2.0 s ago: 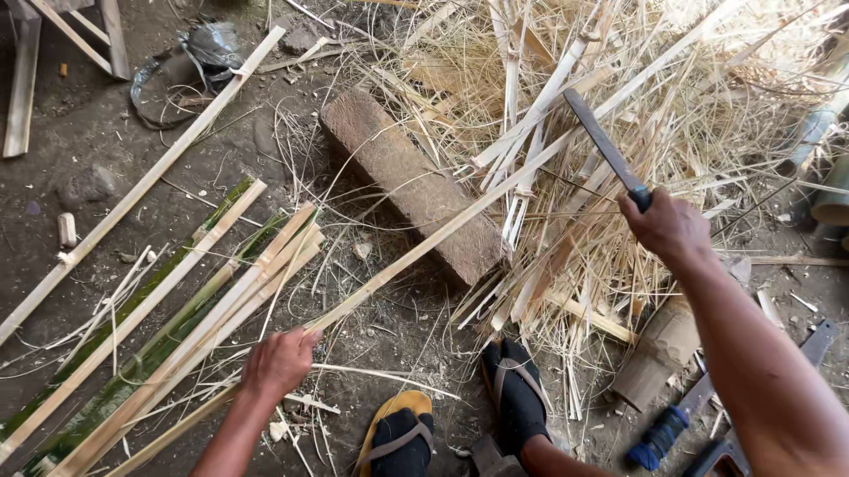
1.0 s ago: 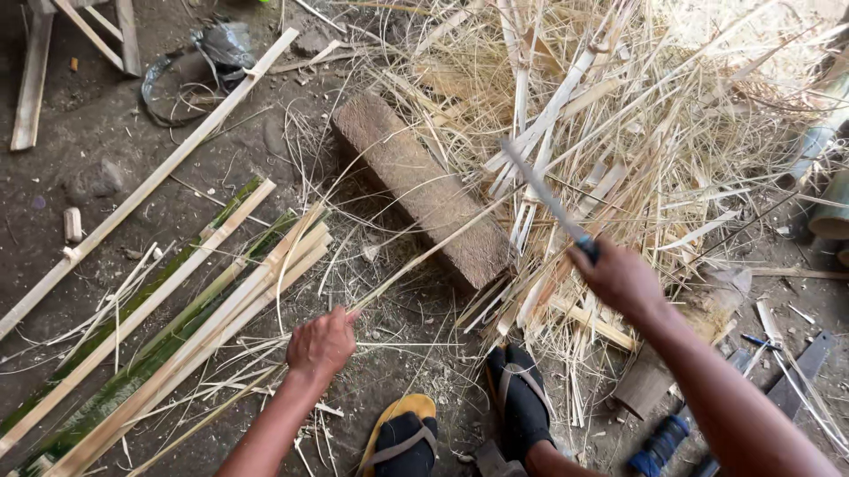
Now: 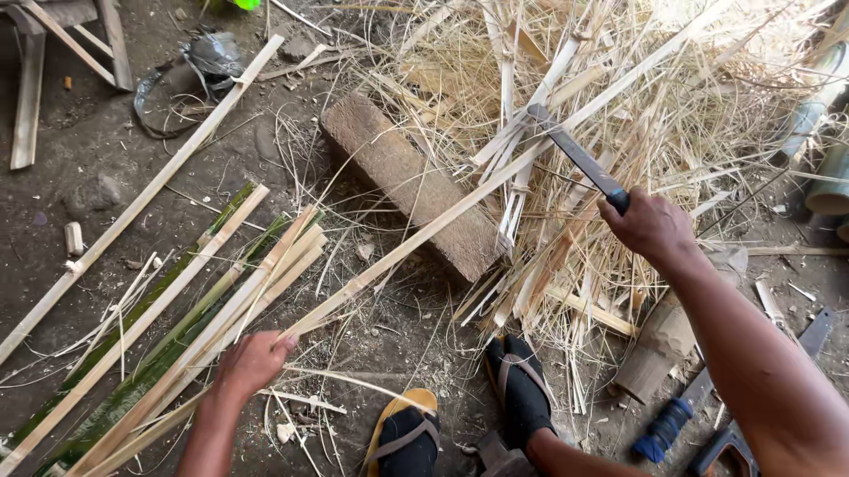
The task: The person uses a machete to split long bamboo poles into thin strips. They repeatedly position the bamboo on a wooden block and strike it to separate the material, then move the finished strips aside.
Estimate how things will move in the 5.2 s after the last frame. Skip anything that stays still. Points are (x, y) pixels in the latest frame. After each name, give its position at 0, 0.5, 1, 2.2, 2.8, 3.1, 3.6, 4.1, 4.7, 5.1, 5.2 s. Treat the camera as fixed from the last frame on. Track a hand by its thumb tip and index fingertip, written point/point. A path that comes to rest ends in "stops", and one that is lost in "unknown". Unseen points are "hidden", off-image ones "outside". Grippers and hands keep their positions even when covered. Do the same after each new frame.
machete with dark handle: (588, 166) (497, 244) (478, 259) (455, 277) (459, 264) (484, 234) (529, 209) (572, 185) (483, 235) (540, 197) (505, 225)
shaved pale bamboo strip: (418, 238) (442, 234) (447, 238) (466, 218) (456, 223) (444, 230) (446, 229) (459, 226) (430, 237) (447, 227) (446, 228)
left hand: (286, 340)/(272, 359) (410, 257)/(407, 272) (358, 310)/(346, 331) (383, 289)/(375, 308) (363, 297)/(354, 314) (370, 292)/(362, 303) (338, 318)/(327, 337) (322, 324)/(312, 327) (366, 295)/(360, 306) (343, 314)/(338, 322) (345, 313)/(339, 320)
right hand: (595, 202)/(619, 216) (522, 289)/(539, 292) (512, 301)/(534, 299) (494, 302)/(514, 297) (497, 307)/(513, 304) (503, 285)/(527, 291) (551, 250)/(572, 259) (588, 234)/(619, 228) (501, 292)/(526, 295) (549, 255)/(573, 261) (534, 269)/(554, 275)

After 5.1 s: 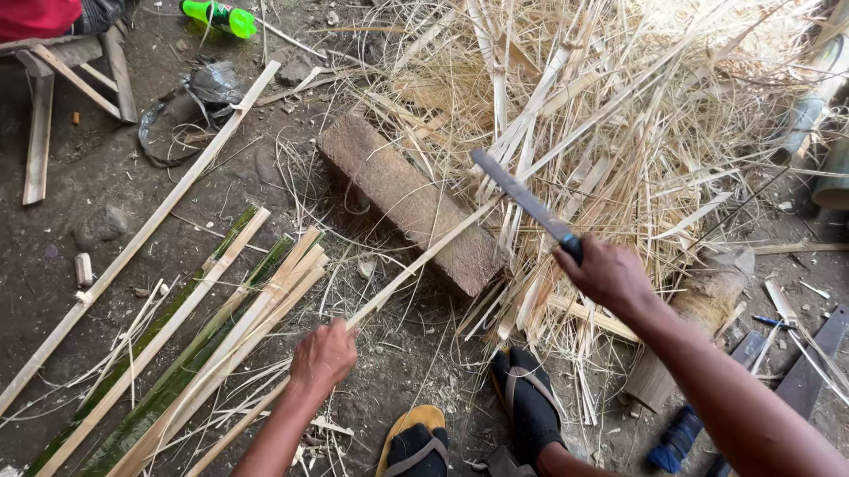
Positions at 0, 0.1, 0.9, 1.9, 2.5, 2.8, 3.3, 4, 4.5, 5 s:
machete with dark handle: (536, 209) (501, 239) (458, 281) (611, 189) (578, 209) (490, 257) (534, 222) (578, 201) (445, 310) (429, 312)
shaved pale bamboo strip: (444, 242) (444, 244) (445, 243) (426, 262) (430, 258) (429, 257) (414, 276) (403, 295) (413, 280) (398, 292)
left hand: (343, 336)/(339, 344) (345, 335)/(340, 342) (376, 312)/(364, 334) (281, 370)/(265, 394) (268, 385)/(259, 384) (395, 284)/(389, 287) (347, 352)/(324, 322) (356, 339)/(356, 353) (381, 317)/(376, 333) (366, 335)/(350, 355)
right hand: (548, 267)/(573, 273) (533, 283)/(554, 288) (495, 322)/(522, 318) (615, 227)/(643, 247) (595, 252)/(625, 262) (515, 309)/(540, 316) (555, 270)/(583, 276) (594, 253)/(615, 267) (483, 348)/(506, 341) (476, 352)/(499, 343)

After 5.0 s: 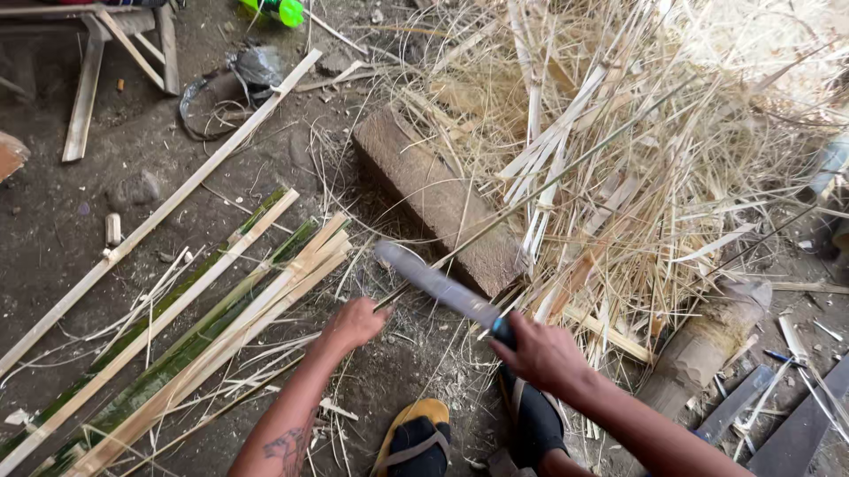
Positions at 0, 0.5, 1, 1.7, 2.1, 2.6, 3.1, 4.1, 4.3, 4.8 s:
machete with dark handle: (455, 297) (541, 247) (592, 219) (554, 240) (470, 300) (464, 294) (488, 281) (570, 218) (559, 229) (528, 259)
shaved pale bamboo strip: (424, 276) (414, 292) (417, 284) (422, 279) (427, 280) (422, 273) (435, 275) (442, 255) (458, 252) (425, 279)
left hand: (389, 313)/(371, 329) (370, 327)/(361, 342) (387, 315)/(374, 320) (389, 305)/(384, 318) (395, 297)/(393, 301) (361, 316)/(356, 327) (378, 312)/(371, 329) (354, 306)/(343, 328) (447, 265)/(443, 274) (410, 291)/(405, 307)
right hand: (498, 341)/(520, 336) (560, 300)/(579, 311) (604, 271)/(627, 284) (570, 296)/(590, 305) (504, 344)/(528, 338) (508, 334)/(530, 328) (522, 330)/(539, 321) (591, 268)/(611, 269) (576, 291)/(600, 273) (563, 299)/(582, 298)

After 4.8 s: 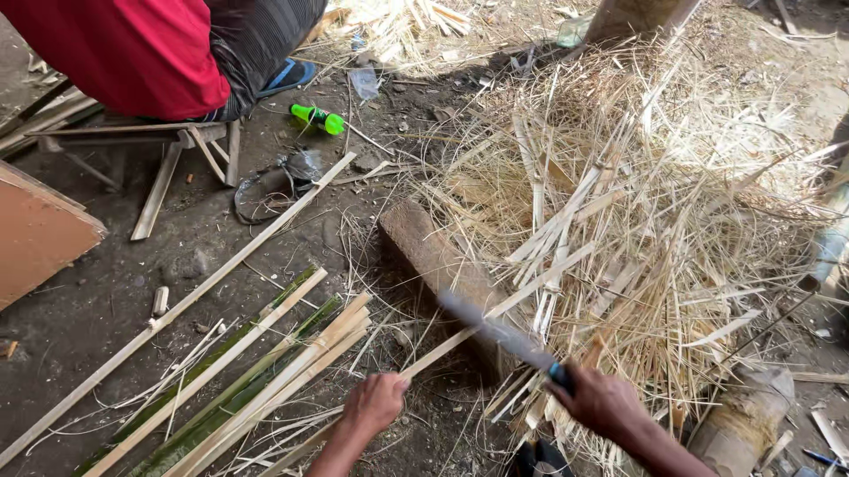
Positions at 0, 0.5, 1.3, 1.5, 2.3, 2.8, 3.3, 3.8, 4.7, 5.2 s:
machete with dark handle: (515, 344) (591, 295) (513, 341) (575, 288) (456, 392) (515, 317) (451, 381) (504, 322) (592, 266) (592, 260)
shaved pale bamboo strip: (418, 366) (410, 382) (389, 384) (391, 382) (381, 386) (361, 398) (361, 393) (341, 407) (383, 376) (303, 392)
left hand: (404, 379)/(399, 396) (371, 411)/(368, 419) (368, 405)/(366, 411) (366, 403)/(363, 409) (380, 389)/(373, 409) (350, 409)/(341, 421) (356, 405)/(352, 416) (334, 420)/(332, 423) (348, 423)/(332, 410) (332, 390)/(314, 374)
right hand: (550, 384)/(570, 383) (612, 340)/(631, 344) (554, 384)/(577, 387) (595, 331)/(615, 347) (504, 431)/(522, 408) (554, 359)/(576, 356) (502, 416)/(520, 399) (546, 369)/(562, 370) (599, 317)/(624, 323) (465, 283)/(456, 277)

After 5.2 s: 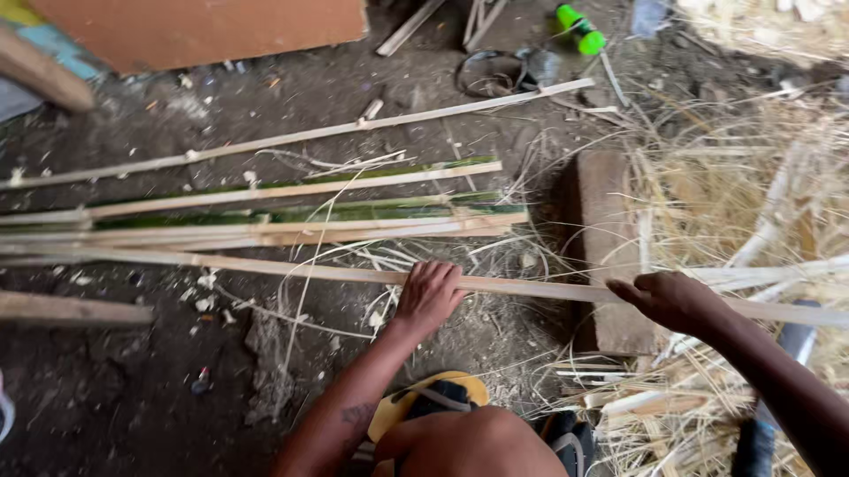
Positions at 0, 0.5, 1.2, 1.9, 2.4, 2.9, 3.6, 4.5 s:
machete with dark handle: (783, 378) (783, 378) (783, 378) (783, 378) (783, 378) (783, 378) (783, 378) (645, 442)
shaved pale bamboo strip: (424, 280) (333, 305) (354, 258) (297, 257) stops
handful of bamboo shavings: hidden hidden (520, 270) (516, 244) (480, 312) (664, 338) hidden hidden
left hand: (458, 292)/(453, 270) (345, 271)/(304, 245) (512, 295)/(507, 299) (446, 309)/(457, 295) (460, 304)/(471, 299) (626, 306)/(678, 302) (519, 251)/(519, 246) (585, 295)/(603, 284)
right hand: (629, 293)/(620, 283) (619, 316)/(637, 315) (523, 246)/(531, 253) (520, 214)/(517, 190) (491, 304)/(509, 294) (737, 305)/(704, 297) (679, 394)/(677, 397) (621, 417)/(620, 420)

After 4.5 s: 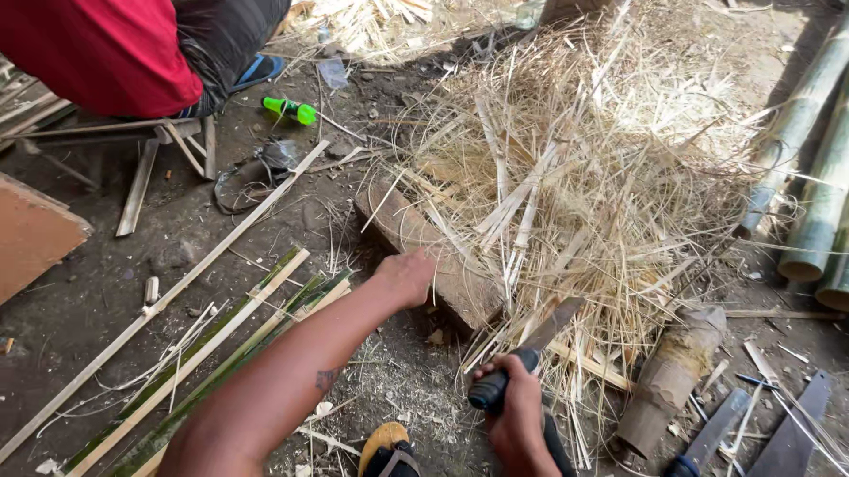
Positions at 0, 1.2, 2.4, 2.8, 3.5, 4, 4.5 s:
machete with dark handle: (528, 351) (432, 281) (397, 316) (470, 296) (507, 326) (499, 326) (478, 326)
long bamboo strip with knots and green back: (159, 305) (159, 305) (178, 345) (445, 173) (448, 230) (519, 214) (452, 216)
left hand: (416, 281)/(424, 262) (219, 275)/(222, 278) (187, 337)/(184, 329) (389, 116)/(389, 102) (334, 304)/(330, 300) (371, 346)/(351, 330) (411, 266)/(390, 231)
right hand: (498, 352)/(502, 353) (430, 340)/(442, 329) (397, 332)/(406, 324) (460, 344)/(469, 341) (484, 369)/(491, 366) (480, 369)/(486, 363) (459, 382)/(476, 366)

